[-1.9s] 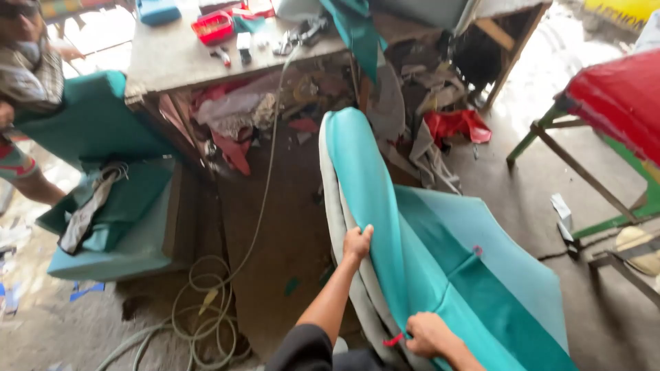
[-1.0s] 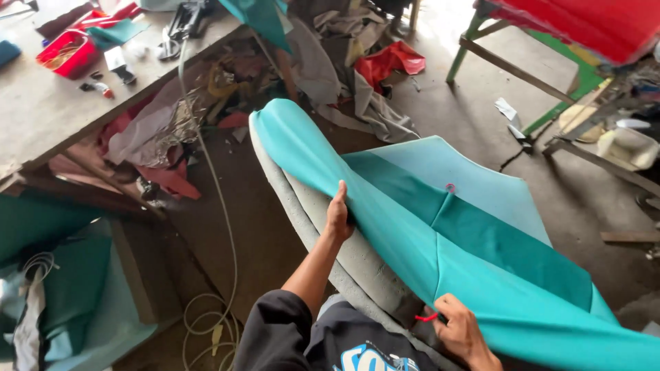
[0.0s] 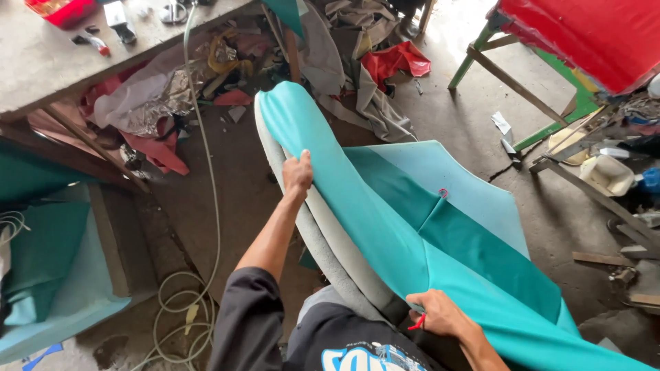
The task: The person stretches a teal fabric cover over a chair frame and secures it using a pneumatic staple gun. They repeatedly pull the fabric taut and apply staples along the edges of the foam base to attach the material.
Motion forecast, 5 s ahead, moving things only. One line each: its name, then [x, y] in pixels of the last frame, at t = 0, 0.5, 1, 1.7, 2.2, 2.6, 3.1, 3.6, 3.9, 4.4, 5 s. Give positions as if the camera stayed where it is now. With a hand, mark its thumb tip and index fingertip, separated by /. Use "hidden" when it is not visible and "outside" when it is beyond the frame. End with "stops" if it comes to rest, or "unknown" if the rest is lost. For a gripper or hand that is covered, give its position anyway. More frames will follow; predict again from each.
teal fabric cover: [428, 253] [427, 231] [426, 241] [437, 257] [448, 262] [455, 260] [459, 260] [446, 252] [442, 253] stops
left hand: [304, 149]/[304, 170] [296, 179]/[291, 201] [310, 187]/[304, 203] [393, 302]/[380, 313] [399, 301]/[387, 312] [430, 309]/[417, 319] [446, 287]/[427, 294] [443, 304]/[424, 309] [434, 307]/[415, 311] [425, 316]/[407, 324] [418, 322]/[401, 335]
right hand: [413, 314]/[423, 312] [409, 318]/[415, 307] [396, 315]/[404, 312] [403, 324]/[394, 311] [430, 332]/[427, 319] [438, 328]/[432, 316] [464, 315]/[448, 282] [432, 267]/[429, 263] [426, 272]/[423, 266] [424, 273]/[421, 267] [421, 281]/[427, 270]

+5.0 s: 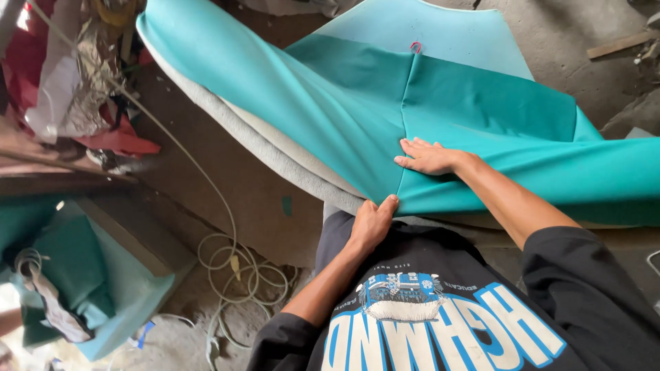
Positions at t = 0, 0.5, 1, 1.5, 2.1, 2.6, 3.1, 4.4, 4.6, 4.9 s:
teal fabric cover: [402, 124] [403, 128] [398, 131] [400, 139] [406, 137] [402, 137] [408, 141] [406, 133] stops
left hand: [397, 200]/[388, 218] [389, 207]/[383, 221] [388, 202]/[387, 220] [401, 221]/[399, 228] [399, 190]/[397, 212] [386, 186]/[383, 216] [395, 197]/[390, 208] [389, 207]/[384, 225] [387, 206]/[388, 226] [384, 210]/[380, 218]
right hand: [393, 159]/[402, 144] [389, 196]/[401, 138] [390, 200]/[397, 131] [391, 201]/[396, 131] [394, 200]/[396, 131] [392, 198]/[395, 130] [398, 191]/[393, 133] [393, 208]/[352, 143] stops

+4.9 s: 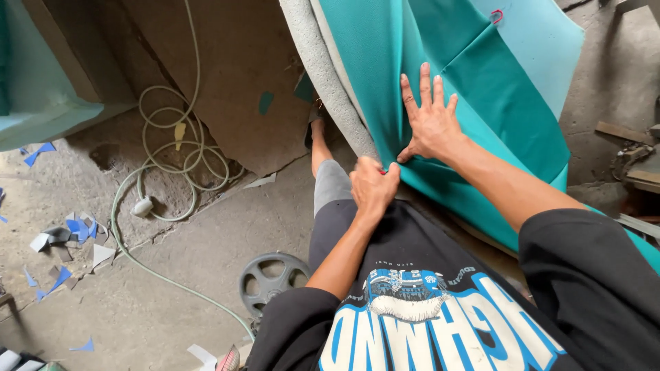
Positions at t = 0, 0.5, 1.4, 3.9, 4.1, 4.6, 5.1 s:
teal fabric cover: [449, 98] [456, 91] [449, 103] [430, 97] [430, 97] [430, 97] [415, 39]
left hand: [391, 166]/[380, 170] [395, 161]/[369, 167] [396, 164]/[367, 158] outside outside outside [184, 28]/outside

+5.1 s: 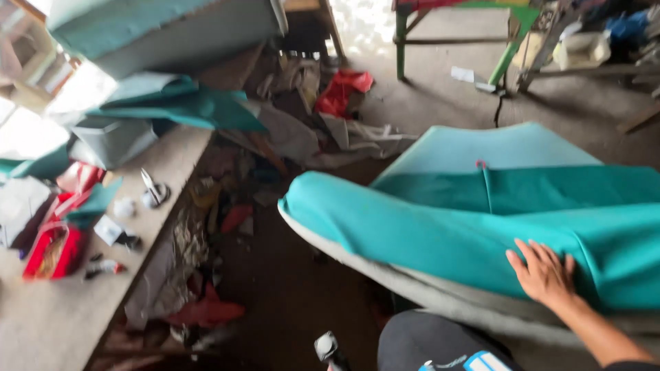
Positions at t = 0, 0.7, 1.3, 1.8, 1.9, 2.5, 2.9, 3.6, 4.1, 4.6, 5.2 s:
teal fabric cover: [493, 232] [524, 234] [511, 218] [541, 209] [541, 215] [572, 224] [576, 223] [585, 237] [578, 241] [565, 257] [552, 260]
pneumatic staple gun: [329, 351] [456, 368] [372, 182] [423, 152] [454, 151] [577, 204] [577, 204] hidden hidden hidden hidden
left hand: [360, 366]/[335, 338] [400, 341]/[361, 319] [361, 219]/[342, 195] [377, 216]/[349, 206] [390, 233]/[364, 227] [595, 259]/[606, 284] [618, 270]/[592, 293] [630, 294]/[627, 315] [617, 310]/[621, 329] [602, 324]/[613, 345] [600, 322]/[618, 343]
right hand: [510, 259]/[516, 241] [578, 307]/[575, 270] [576, 282]/[574, 266] [611, 276]/[586, 261] [612, 267]/[597, 255] [621, 293]/[609, 274] [659, 280]/[617, 276] [610, 285]/[543, 245] [605, 298]/[538, 250] [605, 314]/[521, 272] [602, 315]/[515, 273]

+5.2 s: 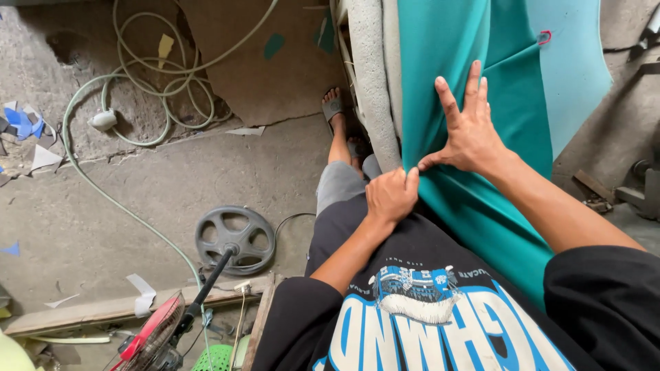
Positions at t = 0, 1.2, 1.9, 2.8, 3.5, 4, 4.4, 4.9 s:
teal fabric cover: [469, 113] [470, 118] [475, 112] [483, 107] [473, 74] [479, 71] [480, 78] [505, 114]
left hand: [414, 171]/[400, 188] [410, 170]/[399, 188] [403, 158]/[388, 171] [405, 166]/[366, 148] outside unknown
right hand: [421, 172]/[438, 79] [411, 172]/[428, 84] [408, 168]/[423, 80] [413, 165]/[422, 78] [411, 165]/[422, 83] [414, 164]/[421, 87] [415, 165]/[422, 87] [405, 166]/[414, 83]

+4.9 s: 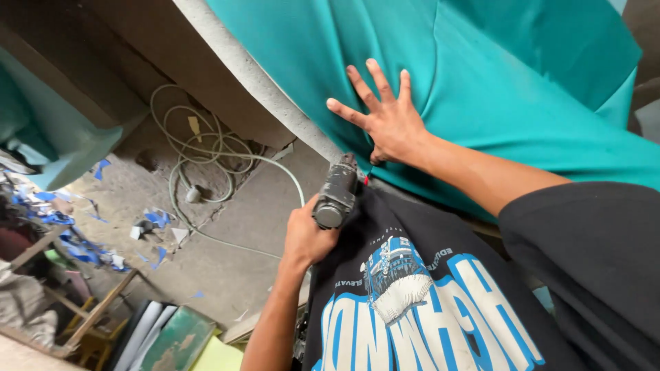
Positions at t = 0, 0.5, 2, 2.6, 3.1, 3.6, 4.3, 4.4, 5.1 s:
teal fabric cover: [443, 67] [445, 75] [435, 83] [441, 86] [441, 87] [448, 76] [454, 78] [448, 79] [436, 117]
pneumatic staple gun: [337, 193] [355, 194] [354, 185] [329, 200] [322, 196] [306, 63] [314, 68] stops
left hand: [332, 218]/[332, 207] [351, 219]/[348, 209] [342, 213]/[344, 204] [327, 229]/[320, 226] [336, 214]/[320, 196] [342, 86]/[305, 52] [350, 149]/[343, 144] [375, 180]/[376, 173] [406, 156]/[406, 158]
right hand: [376, 163]/[327, 101] [376, 149]/[324, 103] [367, 159]/[320, 104] [371, 164]/[324, 101] [373, 164]/[355, 106] [375, 162]/[358, 102] [375, 161]/[359, 102] [375, 162]/[358, 103] [382, 163]/[369, 98]

